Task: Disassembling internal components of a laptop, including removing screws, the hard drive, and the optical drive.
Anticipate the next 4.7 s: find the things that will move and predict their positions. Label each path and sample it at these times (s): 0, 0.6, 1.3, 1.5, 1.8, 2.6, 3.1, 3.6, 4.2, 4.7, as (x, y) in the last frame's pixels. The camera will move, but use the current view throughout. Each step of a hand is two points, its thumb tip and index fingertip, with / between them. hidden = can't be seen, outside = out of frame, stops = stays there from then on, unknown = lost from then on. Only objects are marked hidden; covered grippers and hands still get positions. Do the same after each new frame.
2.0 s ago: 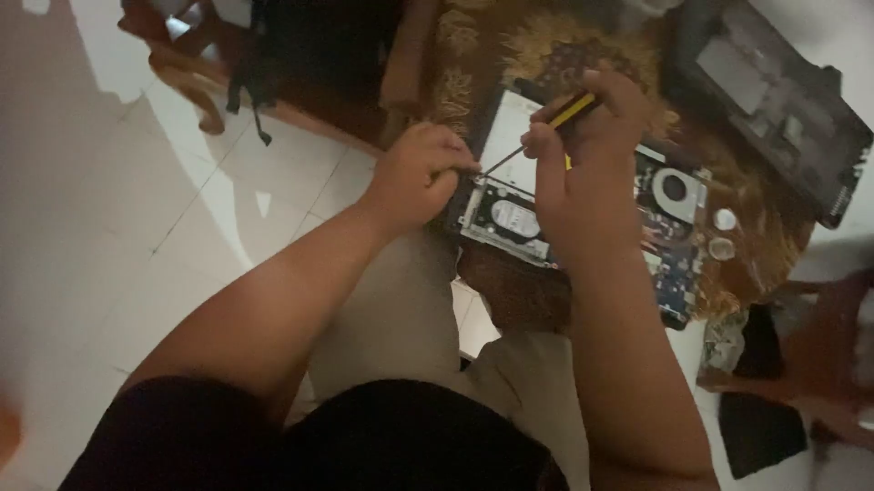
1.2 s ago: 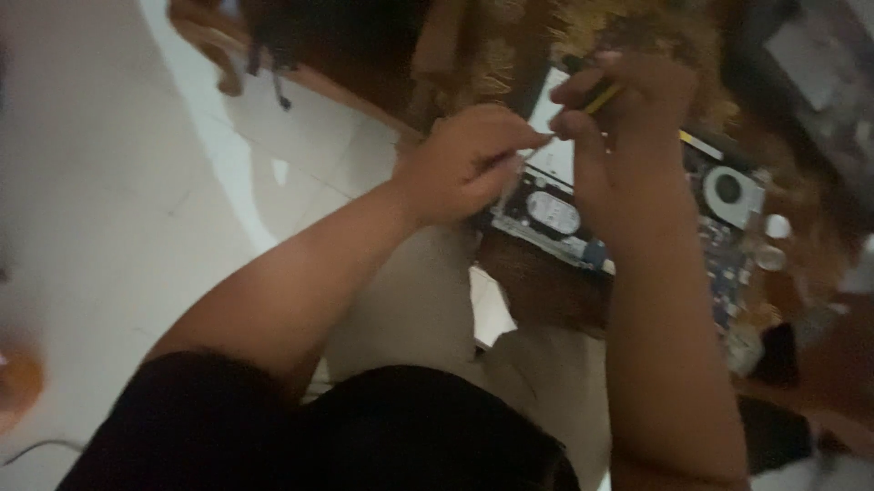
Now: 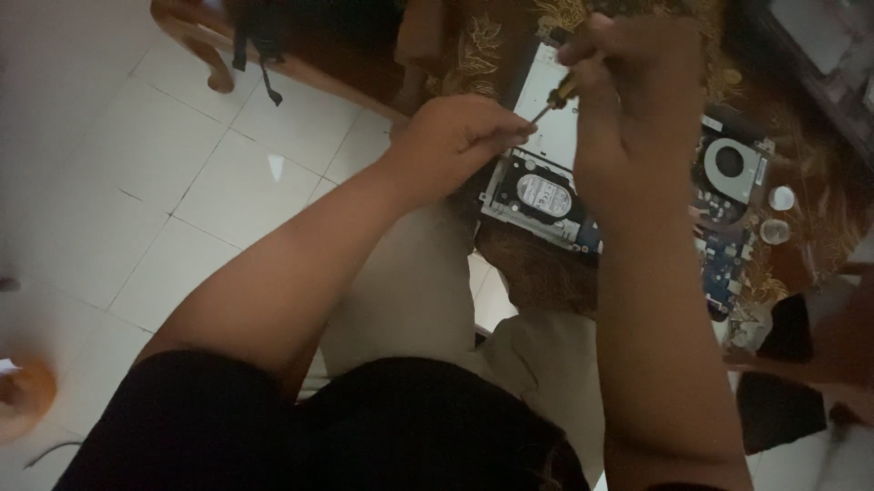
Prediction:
left hand: (510, 142)/(529, 132) (520, 141)/(536, 125) (523, 138)/(510, 130) (517, 142)/(517, 130) (511, 141)/(520, 126) (517, 149)/(497, 136) (500, 160)/(497, 150) stops
right hand: (590, 66)/(599, 40) (578, 57)/(612, 22) (574, 34)/outside (618, 36)/(566, 21) (612, 39)/outside (535, 65)/(562, 16) (553, 79)/(600, 23) (544, 78)/(576, 31) (574, 75)/(611, 14) (569, 80)/outside

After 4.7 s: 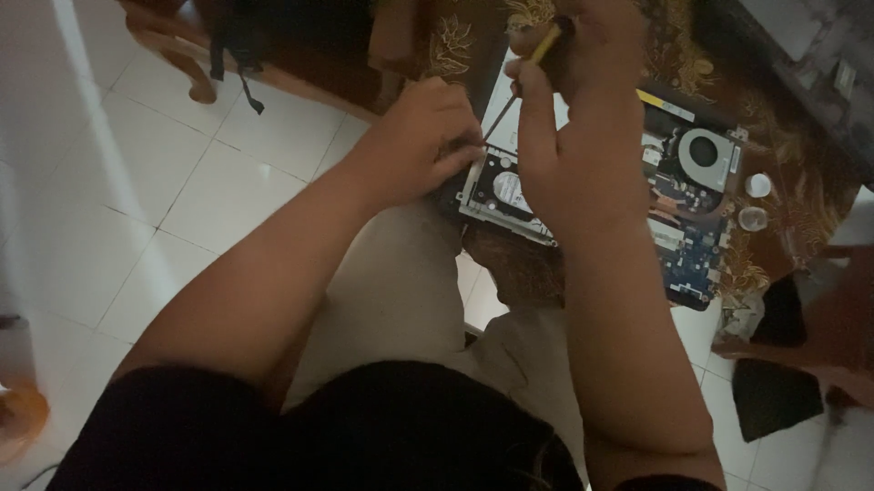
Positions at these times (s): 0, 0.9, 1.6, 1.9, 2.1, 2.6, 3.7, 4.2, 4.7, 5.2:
yellow and black screwdriver: (526, 76) (538, 88) (538, 88) (530, 84) (542, 98) hidden (758, 210) (850, 236) (668, 222) (666, 225)
left hand: (477, 156)/(469, 151) (479, 157)/(468, 153) (476, 157)/(467, 154) (476, 159)/(470, 154) (484, 146)/(473, 144) (563, 215)/(548, 221) (742, 200)/(751, 194) (540, 250)/(560, 227) (533, 243)/(543, 225) (532, 244)/(544, 223)
right hand: (536, 77)/outside (539, 70)/(551, 37) (545, 65)/outside (545, 72)/outside (556, 77)/(584, 28) (575, 287)/(581, 264) (746, 223)/(759, 213) (797, 223)/outside (651, 220)/(744, 205) (647, 223)/(740, 211)

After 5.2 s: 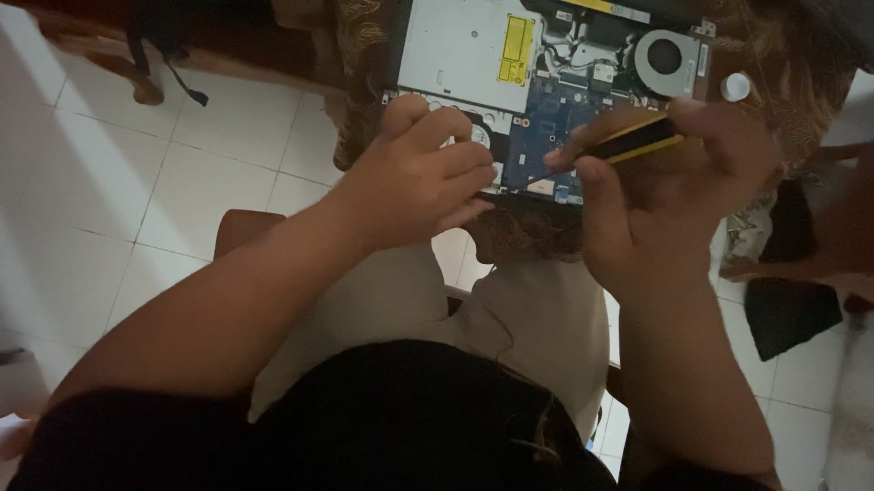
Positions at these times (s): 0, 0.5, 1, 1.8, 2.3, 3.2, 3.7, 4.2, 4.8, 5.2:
yellow and black screwdriver: (598, 153) (592, 153) (568, 160) (611, 141) (593, 148) (605, 162) (592, 158) (589, 147) (597, 159) (601, 148)
left hand: (482, 195)/(487, 171) (486, 194)/(487, 171) (478, 193)/(481, 168) (540, 190)/(543, 165) (536, 190)/(519, 179) (519, 193)/(518, 188) (512, 206)/(509, 195) (512, 197)/(506, 193) (508, 194)/(509, 193) (515, 194)/(516, 180)
right hand: (584, 153)/(675, 120) (581, 151)/(672, 120) (564, 169)/(629, 144) (591, 149)/(669, 104) (616, 144)/(621, 119) (634, 147)/(666, 110) (604, 143)/(638, 110) (590, 144)/(661, 107) (555, 147)/(640, 110) (598, 135)/(677, 73)

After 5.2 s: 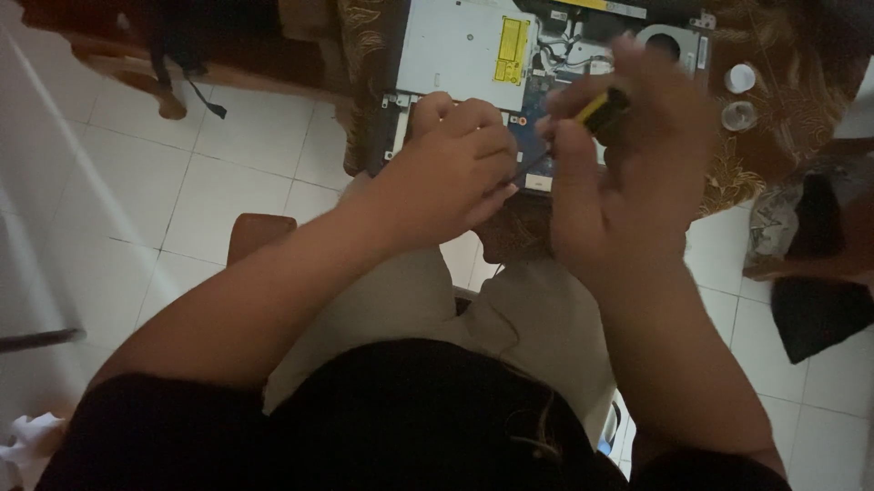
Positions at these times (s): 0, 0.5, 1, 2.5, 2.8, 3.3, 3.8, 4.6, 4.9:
yellow and black screwdriver: (571, 130) (559, 126) (602, 122) (688, 90) (690, 92) (693, 94) (533, 165) (807, 50) (781, 57)
left hand: (507, 186)/(508, 172) (502, 189)/(504, 174) (503, 181)/(506, 165) (501, 180)/(507, 172) (512, 182)/(511, 170) (509, 183)/(508, 170) (482, 132)/(488, 149) (392, 93)/(424, 75) (344, 106)/(363, 84)
right hand: (573, 119)/(629, 49) (556, 125)/(612, 81) (605, 103)/(679, 48) (749, 9)/outside (742, 16)/(773, 6) (745, 30)/(734, 35) (511, 173)/(511, 127) (776, 74)/(820, 32) (763, 86)/(808, 31)

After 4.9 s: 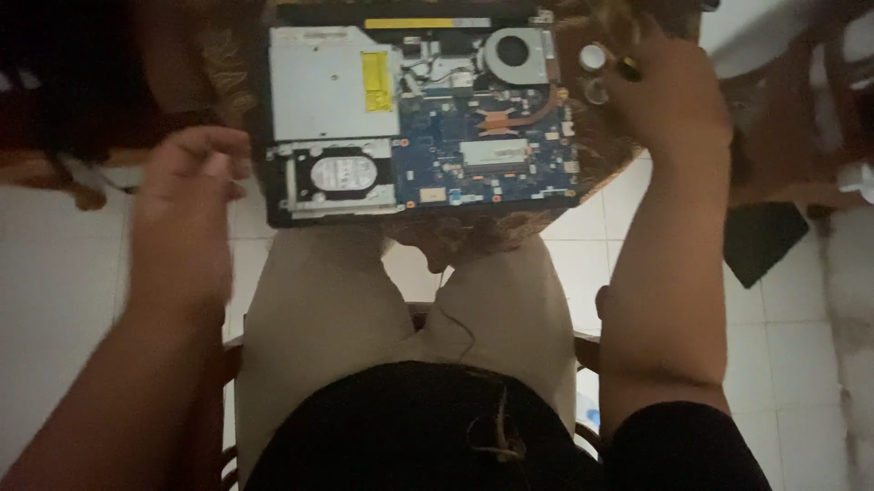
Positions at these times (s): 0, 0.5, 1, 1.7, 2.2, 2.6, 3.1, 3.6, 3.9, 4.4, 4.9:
yellow and black screwdriver: (620, 55) (426, 106) (262, 141) (207, 168) (196, 154) (190, 155) (182, 136) (165, 155) (196, 154) (200, 152) (196, 161)
left hand: (223, 168)/(238, 144) (293, 220)/(281, 180) (279, 211)/(260, 166) (280, 212)/(251, 157) (250, 202)/(259, 187) (258, 200)/(272, 178) (269, 197)/(248, 150) (266, 195)/(272, 182) (262, 207)/(268, 189) (263, 207)/(269, 174) (269, 217)/(271, 210)
right hand: (612, 81)/(634, 30) (440, 107)/(453, 41) (271, 139)/(237, 84) (235, 179)/(160, 130) (207, 146)/(164, 104) (175, 140)/(166, 104) (171, 149)/(130, 88) (177, 132)/(120, 88) (192, 139)/(156, 105) (227, 121)/(135, 67) (209, 151)/(155, 103)

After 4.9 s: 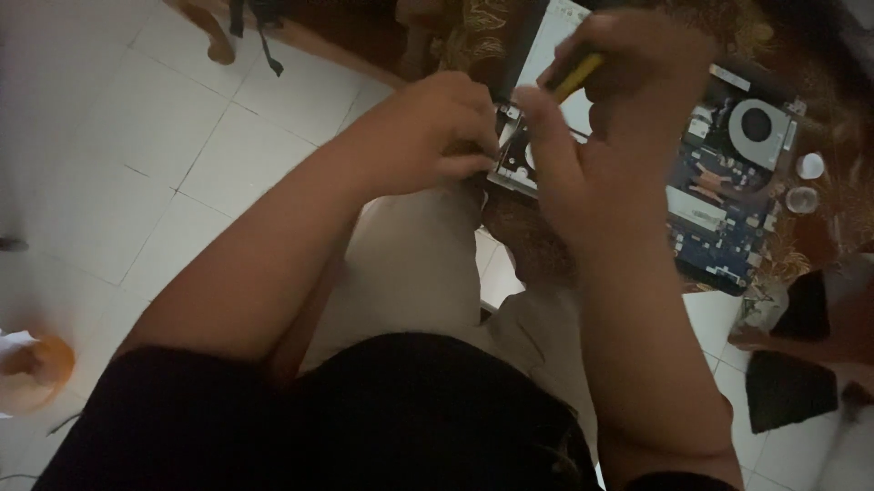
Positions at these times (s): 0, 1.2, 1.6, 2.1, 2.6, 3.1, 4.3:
yellow and black screwdriver: (549, 94) (568, 89) (560, 95) (564, 86) (686, 127) (776, 198) (847, 191)
left hand: (482, 165)/(487, 159) (493, 166)/(482, 156) (486, 166)/(479, 155) (489, 162)/(480, 154) (497, 147)/(483, 138) (744, 159)/(722, 168) (511, 201)/(552, 120)
right hand: (536, 87)/(608, 31) (581, 78)/(623, 18) (551, 81)/(603, 25) (548, 82)/(603, 29) (678, 129)/(749, 83) (718, 171)/(766, 149) (854, 194)/(873, 193)

